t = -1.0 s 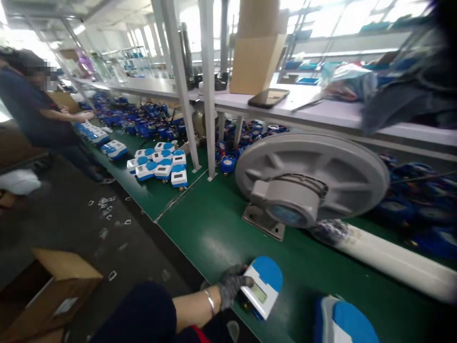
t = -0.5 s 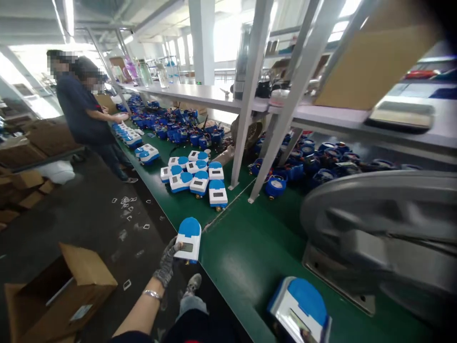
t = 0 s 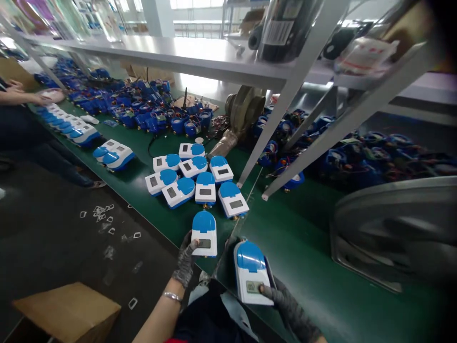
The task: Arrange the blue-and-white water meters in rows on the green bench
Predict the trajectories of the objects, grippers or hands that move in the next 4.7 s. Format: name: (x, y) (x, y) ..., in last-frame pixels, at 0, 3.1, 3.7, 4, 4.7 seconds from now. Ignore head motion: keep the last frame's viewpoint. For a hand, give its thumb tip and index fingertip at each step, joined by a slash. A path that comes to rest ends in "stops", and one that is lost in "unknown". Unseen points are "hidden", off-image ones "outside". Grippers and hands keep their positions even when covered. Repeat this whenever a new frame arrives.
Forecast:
blue-and-white water meter: (204, 234) (180, 186) stops
blue-and-white water meter: (253, 272) (200, 208) stops
blue-and-white water meter: (166, 163) (149, 153) (160, 136) (160, 147) (168, 150)
thin dark printed card: hidden (145, 148) (149, 149) (151, 155) (147, 152)
left hand: (199, 240)/(196, 230) (147, 148)/(150, 145) (159, 145)/(163, 131) (155, 151)/(165, 141) (162, 154)/(171, 144)
right hand: (264, 287)/(256, 272) (138, 145)/(146, 150) (142, 146)/(150, 151) (143, 153)/(151, 156) (141, 149)/(148, 152)

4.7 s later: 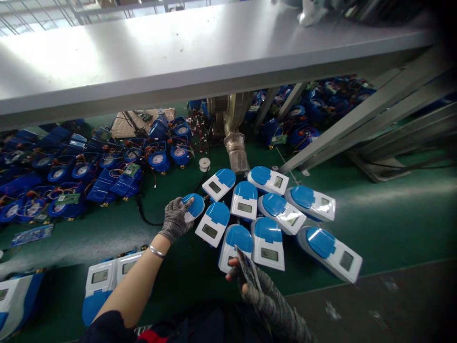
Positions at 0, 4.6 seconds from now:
thin dark printed card: (248, 270) outside
left hand: (191, 222)/(191, 199) outside
right hand: (245, 281)/(233, 262) outside

